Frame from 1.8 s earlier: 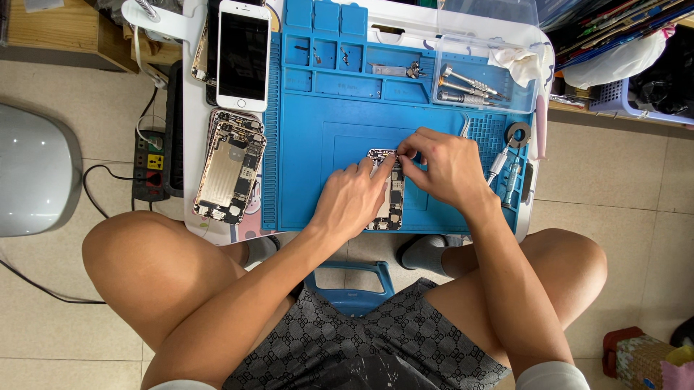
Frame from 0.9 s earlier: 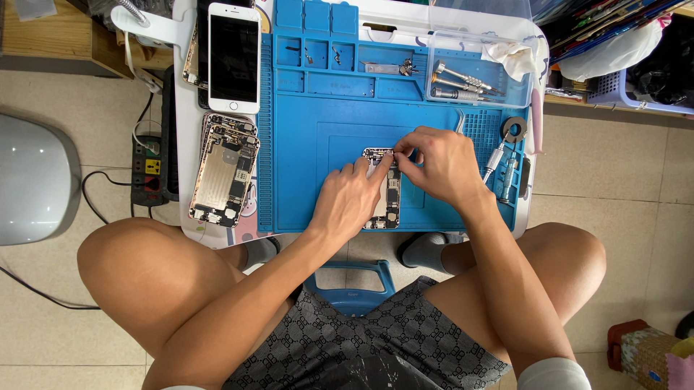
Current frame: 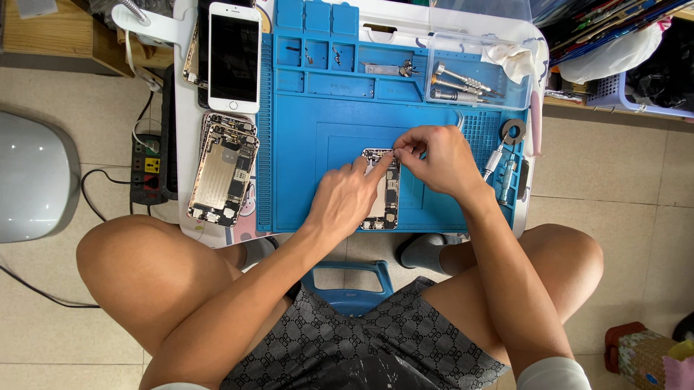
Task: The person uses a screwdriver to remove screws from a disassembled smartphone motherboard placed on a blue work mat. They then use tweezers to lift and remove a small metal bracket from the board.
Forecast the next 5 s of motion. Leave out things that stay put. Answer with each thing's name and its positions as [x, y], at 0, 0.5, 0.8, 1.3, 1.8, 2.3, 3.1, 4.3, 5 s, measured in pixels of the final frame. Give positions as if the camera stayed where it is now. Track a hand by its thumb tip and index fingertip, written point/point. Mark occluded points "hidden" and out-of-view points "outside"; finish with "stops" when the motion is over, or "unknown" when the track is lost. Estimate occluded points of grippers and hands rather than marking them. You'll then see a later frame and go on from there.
blue precision screwdriver: [506, 182] [506, 182] [506, 182] [506, 182] hidden hidden [507, 184] [417, 148] [417, 146]
curved metal tweezers: [459, 125] [459, 125] [459, 125] [459, 125] [459, 125] [464, 159] [445, 144] stops
left hand: [370, 179]/[389, 153] [370, 180]/[389, 156] [369, 178]/[388, 155] [370, 176]/[389, 155] [370, 175]/[391, 152] [372, 179]/[390, 157] [375, 180]/[389, 155] [374, 181]/[386, 156] [371, 172]/[375, 160]
right hand: [400, 152]/[398, 152] [399, 147]/[397, 149] [401, 145]/[397, 148] [403, 152]/[399, 148] [471, 130]/[471, 126] [447, 157]/[447, 154] [517, 163]/[523, 174] [411, 140]/[415, 142] [409, 137]/[413, 140]

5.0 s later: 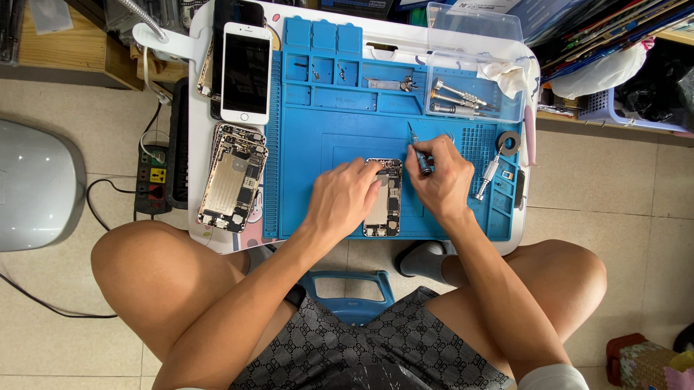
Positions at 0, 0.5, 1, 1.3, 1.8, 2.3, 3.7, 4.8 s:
blue precision screwdriver: [420, 155] [440, 169] [466, 169] [453, 177] [448, 177] [446, 176] [415, 151] [435, 142]
left hand: [376, 180]/[379, 169] [391, 170]/[391, 154] [392, 176]/[395, 170] [395, 179]/[399, 175] [396, 180]/[400, 176] [397, 181]/[401, 176] [402, 206]/[389, 171] [398, 192]/[385, 171]
right hand: [412, 147]/[416, 150] [440, 160]/[427, 163] [455, 159]/[451, 168] [433, 168]/[429, 173] [428, 168]/[427, 176] [425, 166]/[425, 176] [398, 146]/[404, 154] [422, 136]/[420, 149]

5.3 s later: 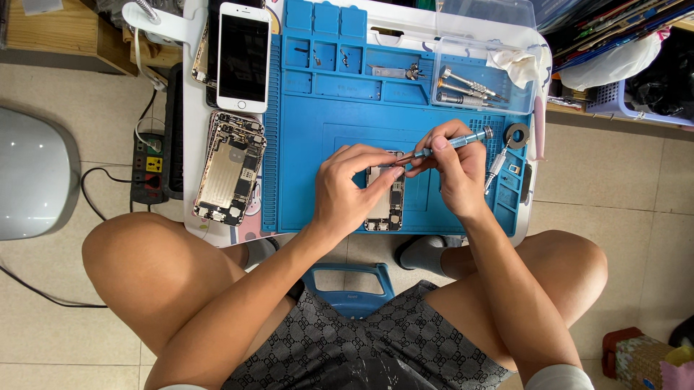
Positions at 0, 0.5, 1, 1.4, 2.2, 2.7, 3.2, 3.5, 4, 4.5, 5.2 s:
blue precision screwdriver: [450, 145] [452, 148] [453, 147] [454, 143] [427, 140] [426, 142] stops
left hand: [400, 168]/[401, 161] [399, 168]/[402, 165] [397, 167]/[402, 165] [397, 171]/[394, 158] [402, 192]/[393, 165] stops
right hand: [439, 138]/[429, 148] [440, 141]/[432, 149] [441, 141]/[432, 152] [440, 136]/[433, 148] [406, 135]/[411, 146] stops

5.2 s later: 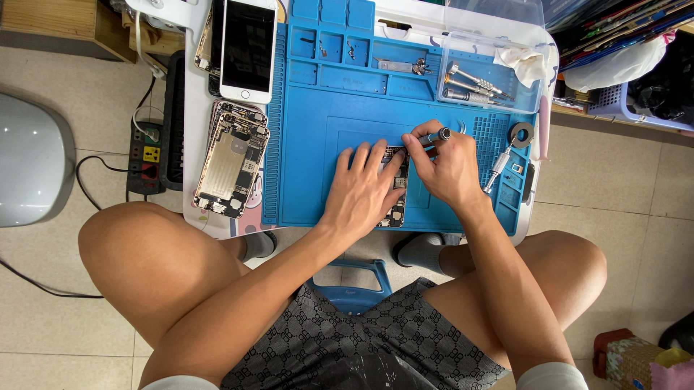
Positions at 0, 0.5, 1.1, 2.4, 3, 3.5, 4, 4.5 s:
blue precision screwdriver: [426, 140] [427, 140] [425, 140] [426, 139] [427, 137] [436, 134] stops
left hand: [403, 191]/[400, 160] [402, 194]/[399, 161] [403, 193]/[397, 159] [403, 194]/[397, 159] [403, 193]/[397, 158] [403, 193]/[398, 158] [400, 167]/[390, 135] [405, 169]/[393, 135]

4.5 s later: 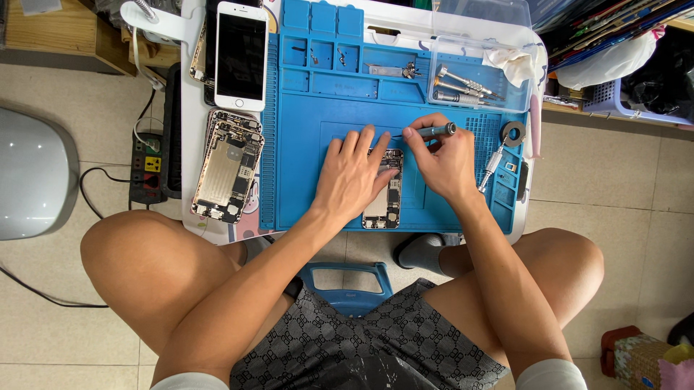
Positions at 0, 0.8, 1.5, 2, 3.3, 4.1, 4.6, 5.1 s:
opened smartphone chassis with motherboard: [382, 190] [382, 188] [383, 188] [383, 187] [357, 165] stops
blue precision screwdriver: [428, 131] [435, 147] [416, 143] [424, 141] [428, 172] [436, 174] [432, 172] [429, 169]
left hand: [398, 171]/[385, 138] [391, 181]/[391, 155] [391, 185]/[392, 158] [405, 207]/[399, 165] [385, 180]/[390, 171] stops
right hand: [407, 129]/[411, 135] [416, 145]/[421, 150] [403, 141]/[411, 148] [408, 140]/[415, 147] [407, 167]/[407, 169] [414, 167]/[414, 165] [413, 164]/[412, 166] [411, 163]/[408, 162]

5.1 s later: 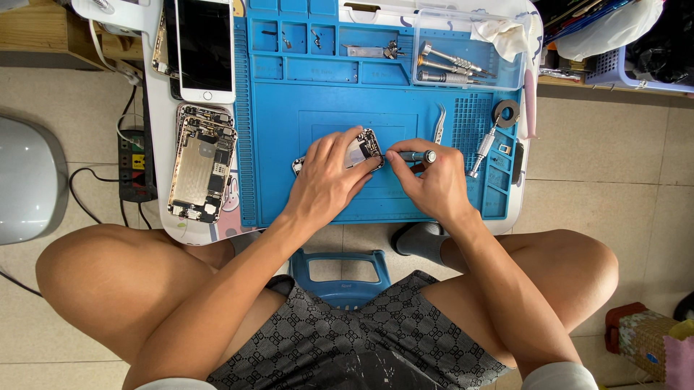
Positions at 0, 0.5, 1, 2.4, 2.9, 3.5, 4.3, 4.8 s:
blue precision screwdriver: [412, 157] [411, 151] [412, 152] [406, 146] stops
left hand: [370, 171]/[373, 162] [370, 172]/[376, 163] [370, 172]/[373, 162] [367, 173]/[374, 161] [368, 175]/[375, 164] [379, 159]/[371, 162] [380, 167]/[375, 164] [371, 172]/[371, 162]

